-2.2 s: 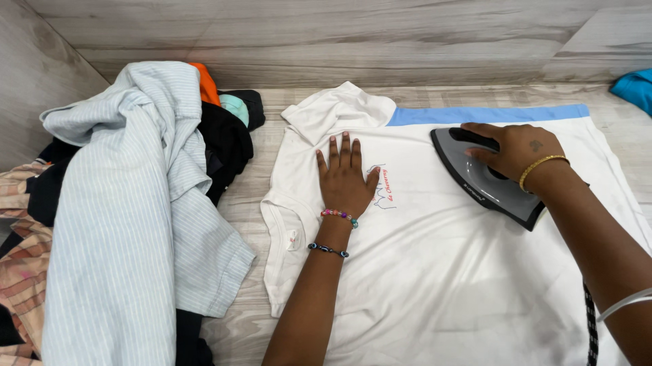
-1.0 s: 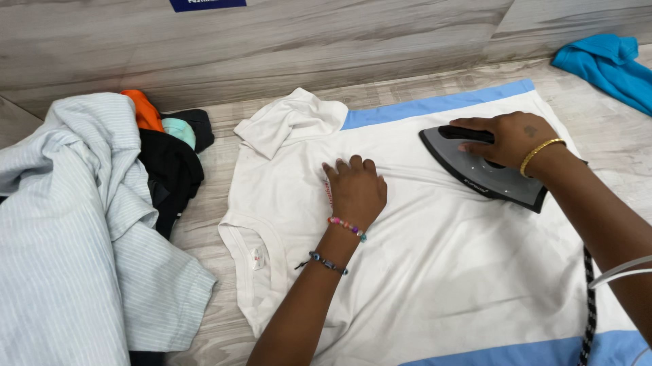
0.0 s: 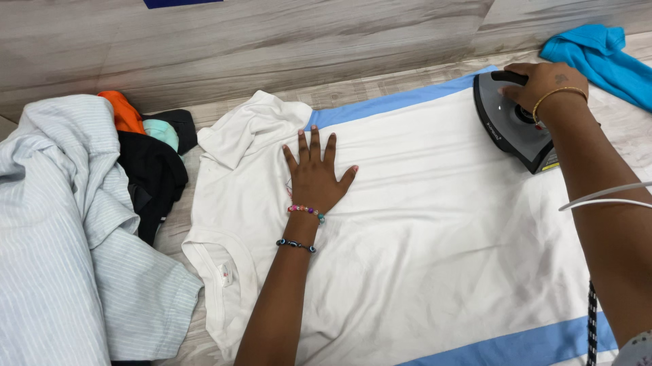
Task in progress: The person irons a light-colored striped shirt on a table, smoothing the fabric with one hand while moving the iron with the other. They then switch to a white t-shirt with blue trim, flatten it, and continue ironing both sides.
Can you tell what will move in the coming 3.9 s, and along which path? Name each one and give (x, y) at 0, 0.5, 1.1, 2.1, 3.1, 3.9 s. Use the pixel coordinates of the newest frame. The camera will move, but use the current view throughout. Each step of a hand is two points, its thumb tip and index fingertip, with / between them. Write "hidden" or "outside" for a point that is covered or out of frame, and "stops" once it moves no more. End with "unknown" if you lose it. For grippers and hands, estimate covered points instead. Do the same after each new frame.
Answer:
gray and black clothes iron: (517, 118) (518, 99) (450, 172) (517, 259) (550, 285) (551, 263)
white t-shirt with blue trim: (402, 229) (399, 200) (390, 213) stops
left hand: (356, 166)/(331, 135) (350, 133)/(331, 101) (386, 187)/(379, 148) (358, 279)/(346, 234) outside/(444, 364) (416, 340)/(406, 274)
right hand: (503, 92)/(513, 72) (503, 71)/(512, 50) (421, 161)/(408, 134) (492, 255)/(474, 217) (527, 279)/(503, 240) (528, 246)/(524, 215)

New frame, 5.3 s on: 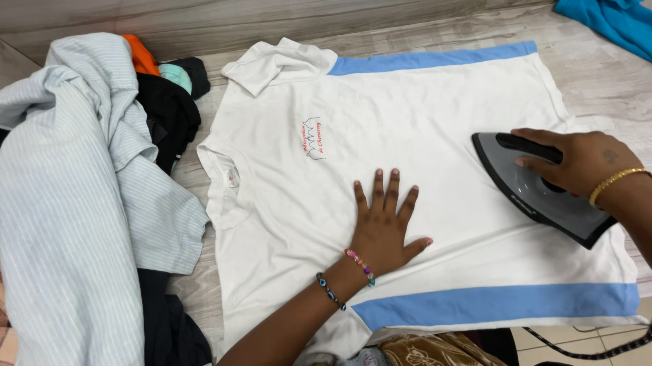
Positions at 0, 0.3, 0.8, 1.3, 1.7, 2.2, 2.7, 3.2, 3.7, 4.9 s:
gray and black clothes iron: (543, 184) (539, 183) (460, 179) (379, 169) (342, 157) (286, 126) (275, 121) (229, 128) (248, 135) (427, 108)
white t-shirt with blue trim: (402, 178) (412, 193) (403, 218) (409, 235) (408, 226) (408, 216) stops
left hand: (432, 243)/(413, 188) (390, 206)/(377, 165) (350, 246)/(327, 201) (277, 125)/(269, 112) (301, 133)/(286, 93) (303, 180)/(250, 153) (306, 180)/(248, 156) (305, 179)/(246, 157) (301, 176)/(247, 150) (300, 180)/(251, 150)
right hand: (523, 168)/(526, 138) (509, 169)/(504, 140) (454, 161)/(451, 133) (394, 171)/(380, 143) (372, 169)/(360, 144) (345, 130)/(340, 101) (315, 106)/(314, 83) (273, 119)/(264, 95) (292, 113)/(287, 86) (428, 108)/(412, 82)

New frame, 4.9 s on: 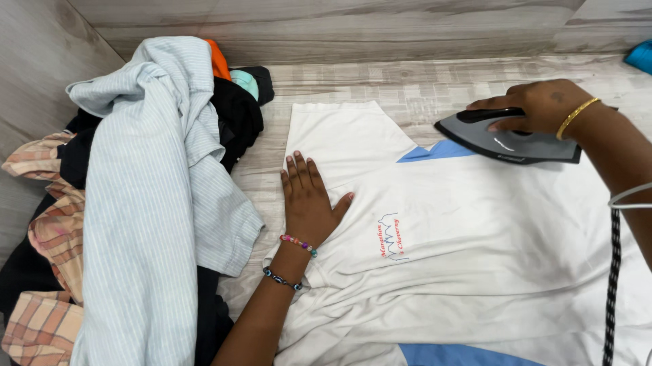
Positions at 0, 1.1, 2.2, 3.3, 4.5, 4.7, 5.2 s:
gray and black clothes iron: (511, 134) (647, 92) stops
white t-shirt with blue trim: (464, 249) (468, 236) (460, 275) (463, 36) (468, 194) (440, 134) (424, 124)
left hand: (352, 194)/(306, 160) (333, 147)/(300, 118) (381, 211)/(389, 192) (330, 91)/(348, 64) (398, 239)/(397, 193) (359, 163)/(348, 131) (352, 219)/(328, 193)
right hand: (494, 130)/(477, 102) outside (490, 221)/(485, 191) (557, 85)/(598, 44) (499, 230)/(522, 176) (476, 160)/(500, 120) (469, 199)/(459, 174)

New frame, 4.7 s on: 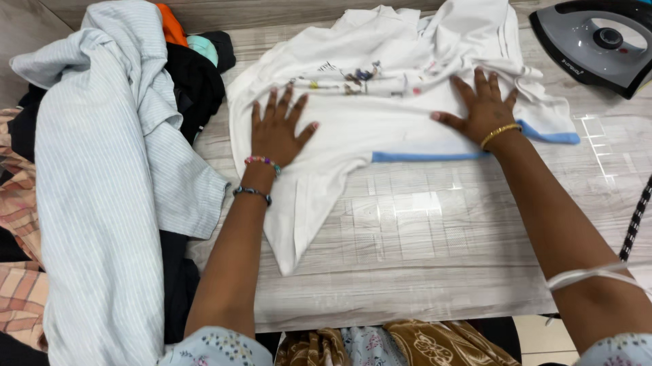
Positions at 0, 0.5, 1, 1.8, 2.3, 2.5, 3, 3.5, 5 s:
white t-shirt with blue trim: (397, 97) (379, 85) (385, 94) (389, 100) (396, 176) (398, 211) (402, 213) (405, 211) (403, 145)
left hand: (317, 128)/(305, 96) (309, 184)/(284, 159) (366, 215)/(355, 208) (354, 216)/(341, 172) (339, 185)/(333, 144) (329, 198)/(319, 183) (333, 74)/(329, 64) (332, 179)/(336, 134) (356, 138)/(341, 96)
right hand: (433, 121)/(456, 81) (423, 160)/(413, 135) (437, 152)/(424, 140) (416, 194)/(418, 156) (443, 177)/(448, 144) (469, 193)/(470, 187) (485, 62)/(496, 57) (518, 132)/(511, 111) (436, 112)/(440, 75)

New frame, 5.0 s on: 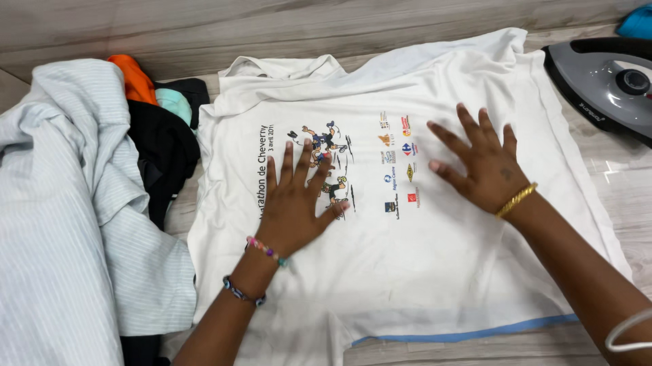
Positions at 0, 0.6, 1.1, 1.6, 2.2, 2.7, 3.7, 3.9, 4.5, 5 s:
gray and black clothes iron: (613, 86) (613, 86) (613, 86) (613, 86) (608, 83) (608, 142) (527, 238) (542, 240) (598, 220) (582, 187)
white t-shirt with blue trim: (397, 193) (404, 167) (409, 166) (424, 168) (404, 169) (404, 169) (404, 169) (404, 169) (404, 169) (422, 180)
left hand: (345, 199)/(327, 151) (355, 217)/(340, 166) (346, 255)/(336, 206) (355, 253)/(351, 202) (448, 265)/(456, 213) (450, 259)/(438, 191) (412, 316)/(390, 262) (411, 315)/(389, 263) (403, 319)/(399, 284) (348, 312)/(361, 293)
right hand: (432, 167)/(434, 125) (434, 195)/(439, 149) (480, 222)/(489, 176) (522, 210)/(532, 170) (594, 64)/(619, 33) (607, 135)/(610, 98) (516, 231)/(505, 210) (533, 234)/(525, 213) (589, 211)/(593, 186) (577, 173)/(579, 150)

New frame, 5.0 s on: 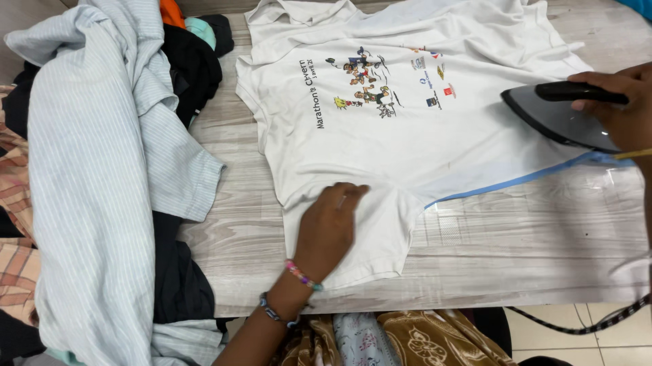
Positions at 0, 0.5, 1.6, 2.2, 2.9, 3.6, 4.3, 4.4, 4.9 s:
gray and black clothes iron: (573, 115) (418, 164) (422, 119) (422, 150) (425, 160) (325, 200) (331, 224) (339, 233) (367, 269)
white t-shirt with blue trim: (428, 107) (427, 112) (417, 88) (418, 97) (420, 109) (409, 121) stops
left hand: (351, 206)/(365, 190) (395, 290)/(391, 258) (353, 188)/(334, 136) (389, 276)/(398, 226) (410, 333)/(413, 278) (421, 335)/(428, 302) (317, 186)/(330, 173) (328, 191)/(337, 168) (333, 191)/(339, 156)
right hand: (569, 105)/(574, 82) (404, 168)/(393, 143) (412, 115)/(408, 94) (435, 168)/(414, 152) (426, 168)/(409, 149) (328, 202)/(310, 182) (336, 239)/(308, 217) (340, 249)/(310, 226) (366, 303)/(331, 275)

